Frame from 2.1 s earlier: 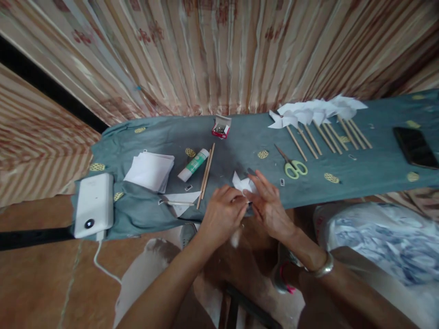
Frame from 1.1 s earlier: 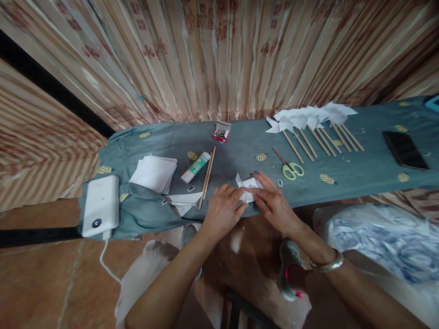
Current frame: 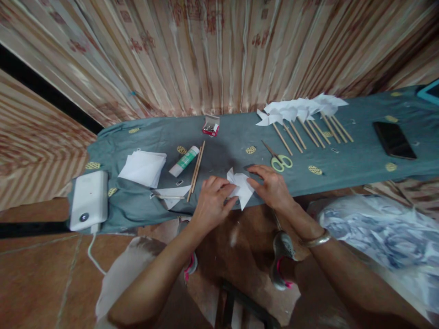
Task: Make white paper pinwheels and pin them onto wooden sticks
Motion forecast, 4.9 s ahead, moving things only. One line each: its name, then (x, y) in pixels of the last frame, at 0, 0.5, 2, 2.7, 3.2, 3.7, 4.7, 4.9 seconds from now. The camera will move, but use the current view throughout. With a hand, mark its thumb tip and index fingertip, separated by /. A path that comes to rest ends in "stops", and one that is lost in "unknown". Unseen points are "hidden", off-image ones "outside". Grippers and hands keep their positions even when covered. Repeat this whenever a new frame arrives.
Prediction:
right hand: (249, 178)/(245, 171) (243, 179)/(239, 177) (244, 183)/(237, 184) (244, 184)/(237, 184) (244, 185)/(236, 185) (244, 187)/(237, 187) (260, 182)/(256, 180) (260, 188)/(259, 184)

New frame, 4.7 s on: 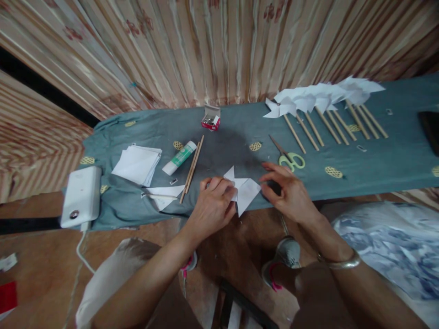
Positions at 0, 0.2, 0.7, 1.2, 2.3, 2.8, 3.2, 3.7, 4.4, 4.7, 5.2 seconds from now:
right hand: (263, 184)/(259, 183) (262, 192)/(262, 187) (258, 191)/(260, 192) (260, 191)/(256, 189) (252, 189)/(243, 184) (244, 186)/(235, 184) (241, 185)/(231, 181) (237, 186)/(233, 187) (241, 185)/(234, 188) stops

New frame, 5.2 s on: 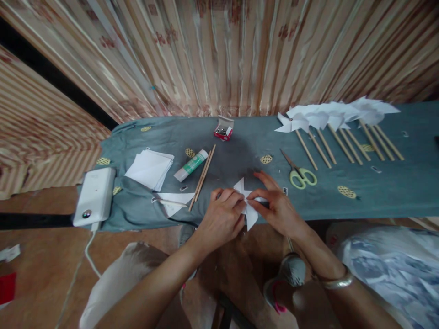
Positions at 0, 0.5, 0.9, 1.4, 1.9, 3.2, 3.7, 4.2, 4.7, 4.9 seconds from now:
right hand: (250, 200)/(247, 201) (251, 200)/(248, 200) (252, 199)/(248, 201) (252, 200)/(248, 200) (251, 200)/(247, 201) (251, 201)/(247, 200) (265, 188)/(259, 186) (266, 188)/(259, 184) (263, 187)/(256, 184) (262, 186)/(255, 183)

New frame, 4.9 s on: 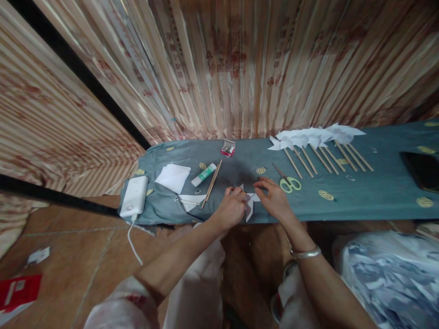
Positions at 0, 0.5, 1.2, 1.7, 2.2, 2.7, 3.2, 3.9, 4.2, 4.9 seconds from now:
white paper pinwheel without a stick: (248, 200) (247, 199) (246, 195) (257, 200) (263, 202) (263, 204) (265, 201) (260, 204) (257, 205) (254, 204)
left hand: (246, 205)/(246, 204) (245, 205)/(244, 208) (245, 198)/(247, 199) (255, 204)/(257, 204) (259, 209)/(263, 209) (259, 213)/(264, 207) (260, 211)/(264, 195) (259, 205)/(255, 204) unknown
right hand: (257, 189)/(252, 187) (264, 190)/(261, 186) (255, 202)/(267, 189) (272, 190)/(265, 197) (264, 202)/(267, 192) (263, 204)/(264, 192) (264, 199)/(268, 188) (260, 202)/(270, 183) (258, 203)/(267, 183) (256, 203)/(264, 182)

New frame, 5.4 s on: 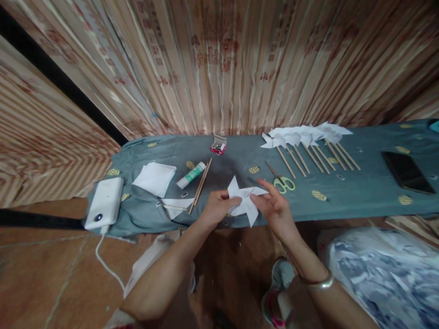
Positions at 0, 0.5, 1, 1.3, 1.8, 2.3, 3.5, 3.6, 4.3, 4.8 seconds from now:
white paper pinwheel without a stick: (244, 199) (233, 189) (230, 192) (229, 191) (228, 190) (228, 188) (233, 192) (233, 192) (233, 192) (230, 188)
left hand: (245, 200)/(242, 199) (235, 190)/(233, 190) (232, 191)/(230, 193) (230, 190)/(229, 192) (230, 191)/(228, 192) (229, 190)/(228, 190) (234, 193)/(232, 194) (234, 194)/(232, 194) (235, 194)/(232, 195) (231, 189)/(228, 191)
right hand: (250, 195)/(256, 181) (247, 186)/(247, 180) (230, 191)/(236, 183) (227, 190)/(234, 181) (226, 191)/(234, 182) (239, 184)/(243, 179) (235, 187)/(236, 189) (235, 187)/(236, 190) (235, 186)/(236, 190) (237, 185)/(243, 179)

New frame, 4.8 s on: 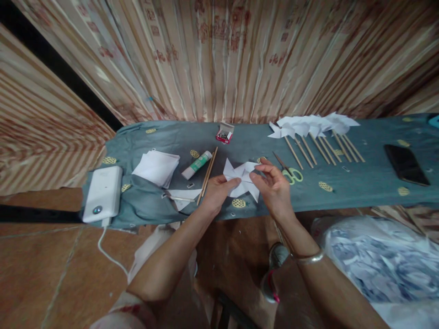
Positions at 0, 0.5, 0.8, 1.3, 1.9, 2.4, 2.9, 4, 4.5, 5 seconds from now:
white paper pinwheel without a stick: (241, 178) (244, 179) (244, 179) (243, 179) (244, 179) (245, 179) (245, 180) (247, 183) (251, 188) (250, 187)
left hand: (244, 180)/(238, 182) (247, 180)/(242, 181) (249, 181)/(244, 182) (246, 179)/(242, 183) (245, 178)/(242, 180) (247, 179)/(243, 180) (247, 179)/(243, 181) (247, 183)/(244, 182) (253, 189)/(249, 189) (254, 190)/(248, 189)
right hand: (250, 175)/(256, 169) (246, 179)/(254, 169) (246, 178)/(256, 168) (245, 180)/(253, 170) (246, 180)/(253, 171) (248, 179)/(254, 172) (247, 179)/(254, 172) (255, 177)/(257, 174) (252, 188)/(254, 178) (252, 187)/(254, 178)

